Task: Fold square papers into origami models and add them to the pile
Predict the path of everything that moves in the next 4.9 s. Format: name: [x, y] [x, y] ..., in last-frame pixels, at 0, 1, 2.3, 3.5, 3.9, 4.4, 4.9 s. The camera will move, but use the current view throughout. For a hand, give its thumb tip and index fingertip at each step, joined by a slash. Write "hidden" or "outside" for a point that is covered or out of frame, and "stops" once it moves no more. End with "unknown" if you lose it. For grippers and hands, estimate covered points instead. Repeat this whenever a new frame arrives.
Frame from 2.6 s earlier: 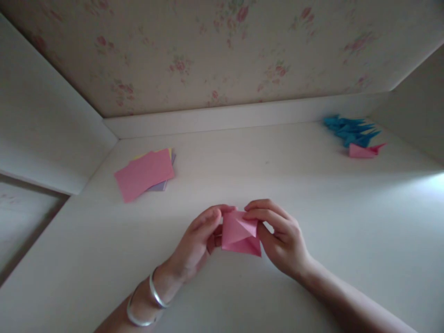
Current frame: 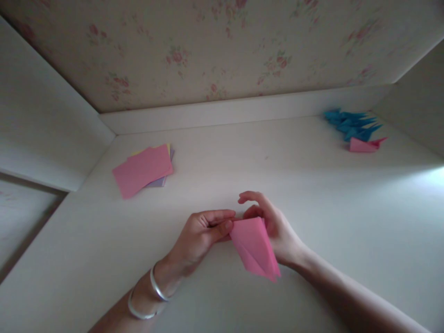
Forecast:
pink origami paper: [255, 245] [254, 230] [243, 229] [239, 248] [233, 239] [227, 224] [228, 225]
left hand: [236, 223]/[236, 214] [239, 223]/[243, 214] [232, 215]/[230, 207] [232, 218]/[228, 236] [225, 212]/[221, 231] [213, 202]/[213, 219] [212, 203]/[212, 219]
right hand: [243, 233]/[241, 202] [239, 231]/[242, 221] [243, 205]/[240, 211] [233, 218]/[235, 232] [236, 217]/[240, 235] [230, 230]/[228, 236] [227, 237]/[231, 246]

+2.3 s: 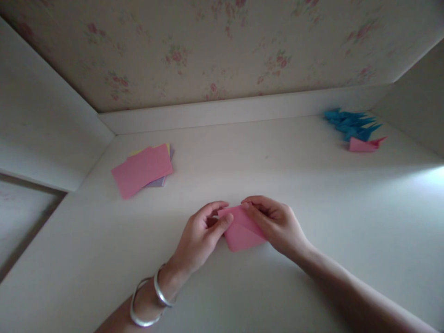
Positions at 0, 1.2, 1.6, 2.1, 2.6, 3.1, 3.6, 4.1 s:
pink origami paper: [243, 228] [240, 248] [234, 239] [228, 224] [228, 225] [238, 227] [247, 231] [241, 234]
left hand: [232, 215]/[230, 207] [232, 218]/[228, 236] [225, 212]/[221, 231] [213, 202]/[213, 219] [212, 203]/[212, 219] [230, 213]/[233, 219] [247, 236]/[240, 256] [235, 216]/[237, 235]
right hand: [244, 205]/[240, 211] [234, 218]/[235, 232] [237, 217]/[241, 235] [230, 230]/[229, 236] [228, 237]/[231, 246] [235, 215]/[245, 230] [244, 203]/[245, 217] [240, 207]/[238, 220]

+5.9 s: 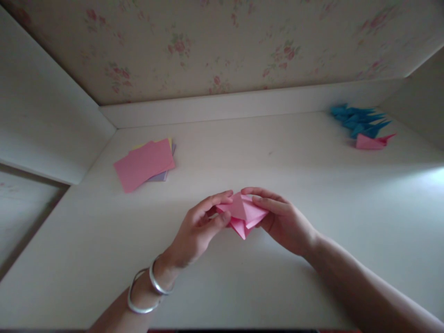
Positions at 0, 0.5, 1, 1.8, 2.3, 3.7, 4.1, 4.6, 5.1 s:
pink origami paper: [242, 214] [242, 213] [240, 213] [243, 211] [237, 202] [237, 207] [246, 208] [245, 212] [239, 214]
left hand: [229, 212]/[234, 201] [225, 202]/[231, 202] [224, 210]/[231, 209] [227, 220]/[229, 206] [221, 205]/[226, 204] [229, 209]/[233, 211] [237, 220]/[241, 215] [245, 228]/[245, 217] [233, 212]/[235, 215]
right hand: [252, 197]/[243, 193] [255, 202]/[239, 199] [251, 215]/[243, 204] [252, 222]/[243, 214] [249, 213]/[243, 203] [244, 209]/[241, 213] [252, 198]/[250, 212] [252, 197]/[251, 214] [244, 208]/[244, 217]

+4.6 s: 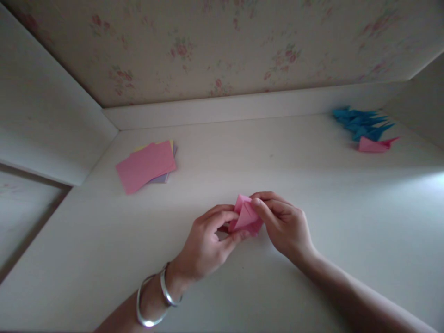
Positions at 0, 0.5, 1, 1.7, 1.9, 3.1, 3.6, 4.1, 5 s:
pink origami paper: [246, 216] [240, 217] [244, 221] [245, 228] [245, 228] [239, 230] [240, 230] [240, 229] [242, 226]
left hand: [246, 232]/[246, 221] [233, 216]/[236, 218] [246, 233]/[249, 219] [241, 221]/[248, 226] [242, 222]/[247, 220] [229, 211]/[234, 211] [230, 213]/[234, 211] [230, 212]/[231, 213] [228, 212]/[230, 212]
right hand: [253, 200]/[252, 218] [244, 212]/[245, 220] [248, 208]/[248, 221] [246, 210]/[249, 226] [246, 210]/[249, 227] [242, 213]/[239, 217] [241, 212]/[238, 217] [242, 212]/[244, 208] [246, 205]/[247, 205]

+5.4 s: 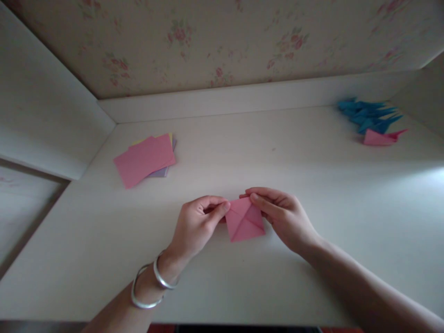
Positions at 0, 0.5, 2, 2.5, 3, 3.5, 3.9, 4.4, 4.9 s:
pink origami paper: [245, 218] [251, 221] [238, 223] [243, 222] [245, 222] [244, 220] [245, 209] [243, 190] [252, 201]
left hand: [230, 204]/[232, 204] [236, 212]/[238, 213] [229, 209]/[232, 206] [228, 207]/[231, 206] [228, 206]/[231, 206] [227, 205]/[229, 205] [224, 199]/[222, 198] [234, 209]/[233, 199] [249, 229]/[252, 230]
right hand: [251, 195]/[244, 194] [251, 194]/[248, 189] [243, 218]/[240, 207] [242, 212]/[242, 217] [240, 210]/[240, 211] [243, 211]/[241, 200] [254, 197]/[251, 182] [252, 196]/[256, 179] [243, 208]/[249, 199]

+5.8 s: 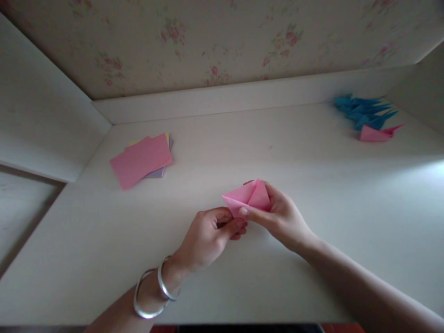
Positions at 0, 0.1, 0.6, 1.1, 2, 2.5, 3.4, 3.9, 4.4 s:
pink origami paper: [248, 199] [248, 199] [249, 202] [249, 202] [242, 207] [240, 203] [234, 204] [232, 201] [237, 203]
left hand: [247, 219]/[249, 224] [246, 220]/[249, 224] [245, 222]/[248, 227] [244, 222]/[247, 227] [227, 204]/[226, 216] [223, 200]/[223, 209] [233, 208]/[227, 216] [231, 207]/[228, 208] [224, 209]/[231, 196]
right hand: [238, 208]/[242, 193] [240, 206]/[243, 195] [240, 210]/[244, 207] [240, 208]/[241, 205] [239, 206]/[242, 212] [244, 201]/[235, 203] [240, 205]/[237, 207] [244, 201]/[240, 206] [247, 210]/[243, 199]

